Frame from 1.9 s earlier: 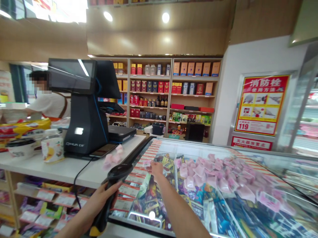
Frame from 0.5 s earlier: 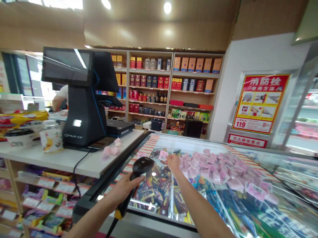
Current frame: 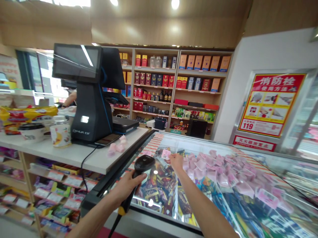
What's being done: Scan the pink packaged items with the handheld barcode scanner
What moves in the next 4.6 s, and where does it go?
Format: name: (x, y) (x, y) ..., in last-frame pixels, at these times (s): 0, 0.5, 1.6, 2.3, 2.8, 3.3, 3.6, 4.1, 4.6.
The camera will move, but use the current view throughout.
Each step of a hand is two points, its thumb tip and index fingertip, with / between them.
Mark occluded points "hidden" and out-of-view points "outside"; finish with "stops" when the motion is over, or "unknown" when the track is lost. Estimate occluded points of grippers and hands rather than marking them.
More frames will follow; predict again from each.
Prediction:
black and yellow barcode scanner: (137, 177) (138, 174) (132, 173) (146, 176) (155, 185) (129, 176) (123, 180) (144, 179) (152, 179)
pink jelly cup: (166, 155) (167, 153) (159, 153) stops
pink jelly cup: hidden hidden hidden (179, 153) (175, 156) (165, 163) (153, 163) hidden hidden
pink jelly cup: hidden hidden hidden hidden hidden hidden hidden (192, 176) (183, 158)
left hand: (147, 173)/(140, 184) (149, 168)/(143, 178) (141, 171)/(136, 178) (155, 173)/(149, 181) (163, 181)/(157, 191) (140, 172)/(133, 183) (134, 175)/(130, 184) (152, 175)/(146, 184) (161, 174)/(155, 184)
right hand: (170, 156)/(169, 157) (171, 155)/(169, 157) (159, 153)/(159, 153) (182, 149)/(179, 153) (180, 152)/(177, 155) (164, 158)/(165, 160) (151, 162)/(153, 160) (191, 174)/(191, 173) (184, 153)/(182, 156)

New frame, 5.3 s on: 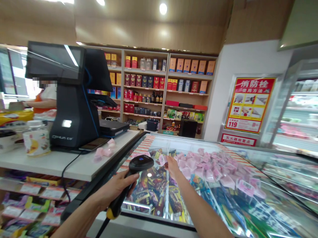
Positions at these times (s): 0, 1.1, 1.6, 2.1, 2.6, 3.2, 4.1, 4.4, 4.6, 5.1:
black and yellow barcode scanner: (132, 178) (131, 178) (139, 179) (129, 179) (122, 182) (139, 179) (131, 180) (126, 179) (127, 181) (118, 177)
pink jelly cup: (162, 159) (151, 158) hidden hidden hidden hidden hidden hidden hidden hidden
pink jelly cup: hidden (176, 162) (167, 158) (157, 157) (149, 157) (153, 157) hidden hidden hidden hidden
pink jelly cup: hidden hidden hidden hidden hidden (181, 170) (163, 161) (159, 162) (158, 162) (147, 160)
left hand: (140, 174)/(136, 185) (140, 173)/(134, 185) (148, 174)/(142, 185) (138, 175)/(132, 186) (131, 177)/(126, 185) (148, 174)/(142, 185) (139, 176)/(134, 186) (134, 175)/(130, 185) (135, 176)/(130, 187) (127, 172)/(122, 184)
right hand: (167, 156)/(164, 158) (176, 160)/(173, 158) (170, 157)/(167, 154) unknown

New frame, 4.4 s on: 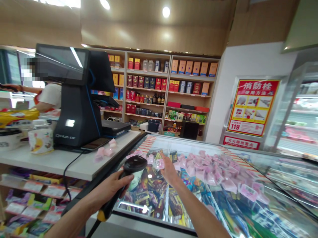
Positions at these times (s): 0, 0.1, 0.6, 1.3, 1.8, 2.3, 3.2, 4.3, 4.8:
black and yellow barcode scanner: (126, 179) (127, 181) (118, 177) (191, 164) (187, 171) (187, 174) (211, 168) (202, 173) (210, 168)
pink jelly cup: (160, 163) (158, 163) (147, 161) (149, 159) (149, 159) hidden hidden hidden hidden
pink jelly cup: hidden hidden hidden (177, 165) (165, 162) (155, 159) (146, 155) stops
pink jelly cup: hidden hidden hidden hidden hidden hidden hidden (159, 160) (151, 158)
left hand: (134, 175)/(130, 185) (135, 177)/(129, 188) (127, 172)/(122, 184) (178, 164)/(174, 158) unknown
right hand: (164, 168)/(160, 154) (163, 169)/(159, 154) (148, 167)/(151, 153) (191, 155)/(187, 160) (185, 162)/(184, 173) (186, 165)/(184, 175) (210, 158)/(207, 165) (200, 162)/(197, 170) (208, 158)/(207, 166)

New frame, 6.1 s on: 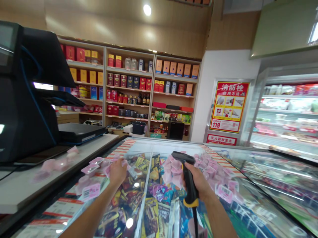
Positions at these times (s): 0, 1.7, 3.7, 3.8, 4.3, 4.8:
black and yellow barcode scanner: (188, 175) (183, 182) (188, 184) (176, 187) (151, 193) (181, 181)
pink jelly cup: hidden (133, 164) (127, 172) (127, 172) hidden hidden
pink jelly cup: hidden hidden (159, 181) (143, 174) (123, 167) (125, 172)
left hand: (126, 163)/(126, 159) (133, 161)/(133, 164) (162, 191)/(163, 182) (146, 180)/(148, 171) (124, 171)/(126, 164) (121, 176)/(122, 162)
right hand: (185, 163)/(183, 173) (180, 169)/(177, 182) (186, 170)/(182, 180) (175, 172)/(170, 186) (150, 179)/(146, 195) (178, 168)/(175, 178)

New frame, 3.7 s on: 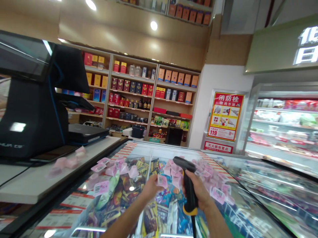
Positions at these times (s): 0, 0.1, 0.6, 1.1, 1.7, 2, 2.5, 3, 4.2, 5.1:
black and yellow barcode scanner: (188, 182) (178, 185) (157, 189) (182, 180) (162, 181) (156, 178) (137, 174) (90, 177) (100, 186) (101, 189)
pink jelly cup: (162, 180) (149, 173) (129, 166) (132, 170) stops
pink jelly cup: (101, 188) (101, 188) (101, 188) (101, 188) (116, 173) (111, 173) (109, 176) (109, 176) hidden hidden
pink jelly cup: hidden hidden hidden hidden hidden hidden (167, 169) (163, 168) (150, 169) hidden
left hand: (163, 190)/(165, 183) (150, 180)/(151, 172) (130, 171)/(131, 165) (126, 175)/(128, 163) (114, 179)/(115, 165) (110, 175)/(103, 163) (142, 170)/(143, 173) (100, 171)/(98, 179) (112, 184)/(102, 199) (113, 190)/(103, 204)
right hand: (186, 171)/(182, 180) (177, 172)/(173, 184) (156, 177)/(153, 190) (180, 169)/(176, 178) (160, 171)/(159, 179) (155, 167)/(153, 173) (143, 164)/(138, 168) (164, 169)/(164, 168) (151, 165)/(151, 169) (182, 167)/(183, 164)

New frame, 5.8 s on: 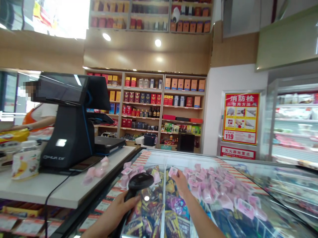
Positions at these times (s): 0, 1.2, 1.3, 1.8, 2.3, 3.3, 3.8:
black and yellow barcode scanner: (133, 195) (123, 192) (126, 193) (135, 195) (142, 193) (135, 187) (128, 190)
pink jelly cup: (173, 172) (158, 175) (158, 176) (158, 176) hidden hidden hidden
pink jelly cup: hidden hidden hidden (183, 176) (173, 172) (168, 178) (155, 175)
left hand: (142, 197)/(135, 208) (131, 193)/(124, 206) (134, 194)/(126, 206) (145, 195)/(139, 205) (150, 193)/(147, 203) (143, 186)/(139, 198) (136, 189)/(130, 203)
right hand: (173, 176)/(173, 171) (161, 179)/(164, 167) (172, 176)/(174, 166) (186, 181)/(183, 169) (177, 176)/(176, 160) (169, 181)/(170, 169) (156, 182)/(157, 170)

